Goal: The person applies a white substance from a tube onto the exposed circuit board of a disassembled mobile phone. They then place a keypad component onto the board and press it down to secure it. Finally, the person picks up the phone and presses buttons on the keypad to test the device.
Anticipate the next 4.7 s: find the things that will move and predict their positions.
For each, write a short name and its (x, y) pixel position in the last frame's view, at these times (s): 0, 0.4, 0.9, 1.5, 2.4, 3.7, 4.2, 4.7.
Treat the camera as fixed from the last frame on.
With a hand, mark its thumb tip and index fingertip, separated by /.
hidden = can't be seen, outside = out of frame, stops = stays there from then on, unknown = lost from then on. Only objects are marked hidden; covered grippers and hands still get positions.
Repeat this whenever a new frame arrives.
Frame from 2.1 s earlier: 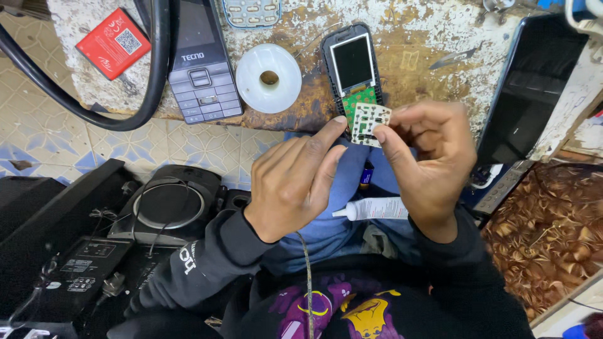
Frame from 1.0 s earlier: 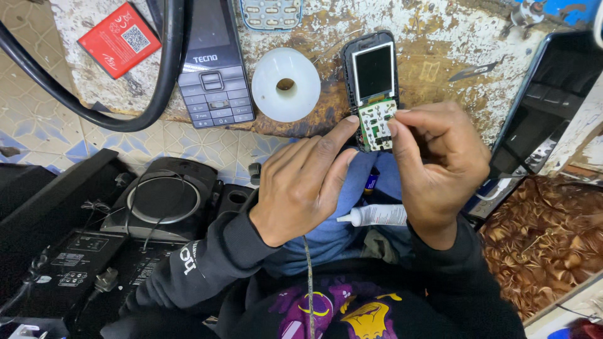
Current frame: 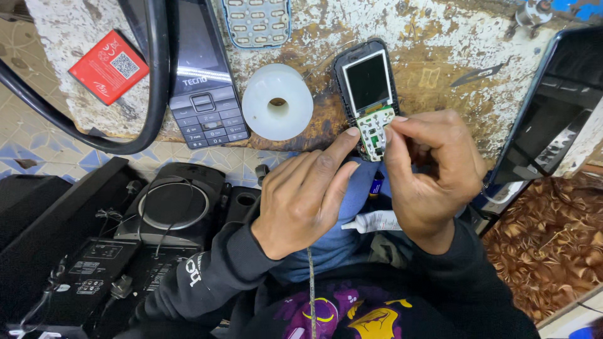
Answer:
left hand: (353, 164)/(351, 132) (363, 167)/(364, 133) (357, 163)/(356, 132) (362, 161)/(358, 139) (364, 161)/(358, 137) (365, 160)/(365, 130) stops
right hand: (392, 120)/(396, 126) (391, 120)/(393, 126) (394, 118)/(396, 124) (395, 116)/(398, 123) (393, 116)/(396, 121) (395, 124)/(398, 115) (396, 125)/(390, 112) (395, 128)/(390, 111)

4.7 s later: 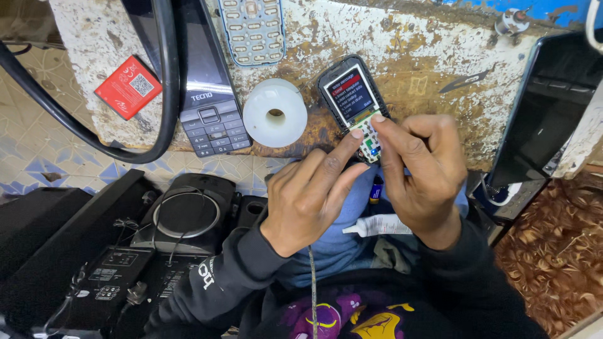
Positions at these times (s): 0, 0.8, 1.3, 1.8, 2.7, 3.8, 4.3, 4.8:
left hand: (363, 165)/(357, 136) (366, 153)/(358, 138) (369, 155)/(359, 139) (362, 168)/(362, 157) (375, 196)/(343, 191) (382, 216)/(348, 207) (378, 208)/(348, 209) (365, 202)/(361, 209)
right hand: (386, 133)/(379, 118) (404, 155)/(396, 144) (403, 156)/(378, 129) (401, 154)/(377, 132) (401, 157)/(377, 131) (401, 163)/(377, 132) (401, 160)/(372, 137) (416, 160)/(400, 137)

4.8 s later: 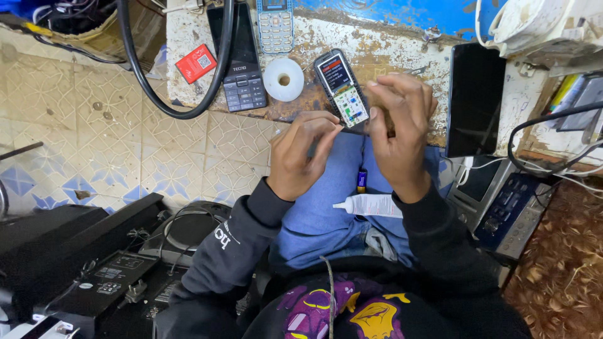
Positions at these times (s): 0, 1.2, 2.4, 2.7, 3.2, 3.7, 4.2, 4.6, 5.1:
light blue phone front cover with keypad: (275, 17) hidden (359, 88) (373, 94) (356, 98) stops
left hand: (342, 127)/(339, 130) (297, 118)/(300, 121) (324, 119)/(324, 103) (324, 119)/(325, 102) (326, 121)/(330, 104) (330, 124)/(335, 107) (329, 124)/(336, 102) (329, 126)/(339, 103) (326, 123)/(335, 104)

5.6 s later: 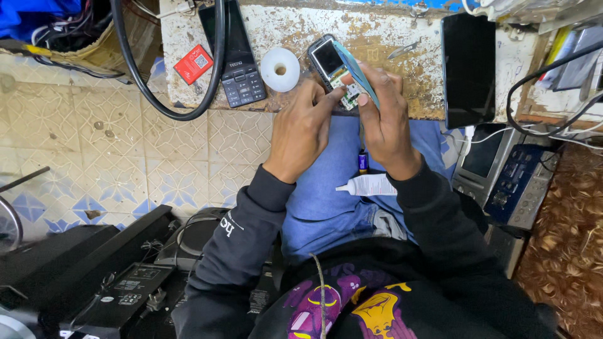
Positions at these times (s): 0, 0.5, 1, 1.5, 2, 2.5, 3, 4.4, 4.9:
left hand: (328, 106)/(341, 90) (325, 103)/(342, 83) (331, 101)/(338, 80) (317, 97)/(316, 114) (322, 97)/(336, 78) (325, 97)/(345, 76) (324, 93)/(331, 86) (348, 82)/(334, 89) (338, 92)/(332, 89)
right hand: (362, 96)/(354, 65) (362, 95)/(353, 66) (362, 96)/(352, 65) (363, 95)/(351, 65) (366, 94)/(354, 65) (371, 91)/(358, 62) (372, 92)/(361, 64) stops

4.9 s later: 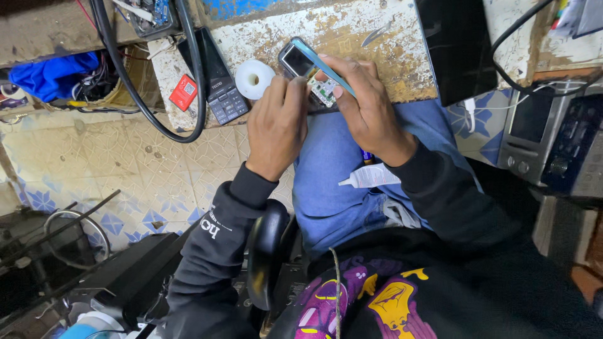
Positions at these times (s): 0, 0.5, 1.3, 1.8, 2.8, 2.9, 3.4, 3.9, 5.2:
black phone body with screen and circuit board: (309, 73) (309, 73) (301, 74) (303, 77) (296, 125) (303, 126) (290, 136) (299, 146) (318, 161)
light blue phone front cover with keypad: (323, 67) (322, 68) (307, 68) (305, 72) (298, 121) (305, 122) (293, 132) (302, 142) (324, 156)
left hand: (308, 91)/(303, 89) (308, 106)/(310, 84) (305, 122)/(314, 121) (302, 122)/(314, 125) (290, 114)/(287, 86) (292, 117)/(290, 89) (286, 131)/(282, 98) (285, 135)/(304, 112) (299, 145)/(315, 117)
right hand: (336, 88)/(320, 60) (335, 89)/(320, 61) (305, 82)/(313, 42) (296, 90)/(307, 44) (297, 149)/(301, 115) (302, 148)/(308, 115) (297, 147)/(296, 119) (321, 140)/(319, 139) (324, 126)/(315, 147)

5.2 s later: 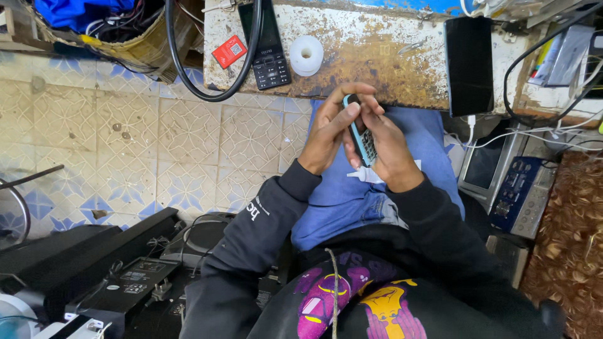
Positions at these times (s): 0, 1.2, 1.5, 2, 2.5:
black phone body with screen and circuit board: (358, 132) (340, 113) stops
light blue phone front cover with keypad: (361, 131) (340, 112) stops
left hand: (356, 107)/(370, 88) (334, 96)/(347, 84) (337, 100)/(348, 79) (339, 99)/(333, 91) (339, 102)/(330, 94)
right hand: (360, 109)/(345, 128) (366, 126)/(346, 135) (370, 122)/(348, 136) (370, 121)/(358, 107) (349, 128)/(352, 108)

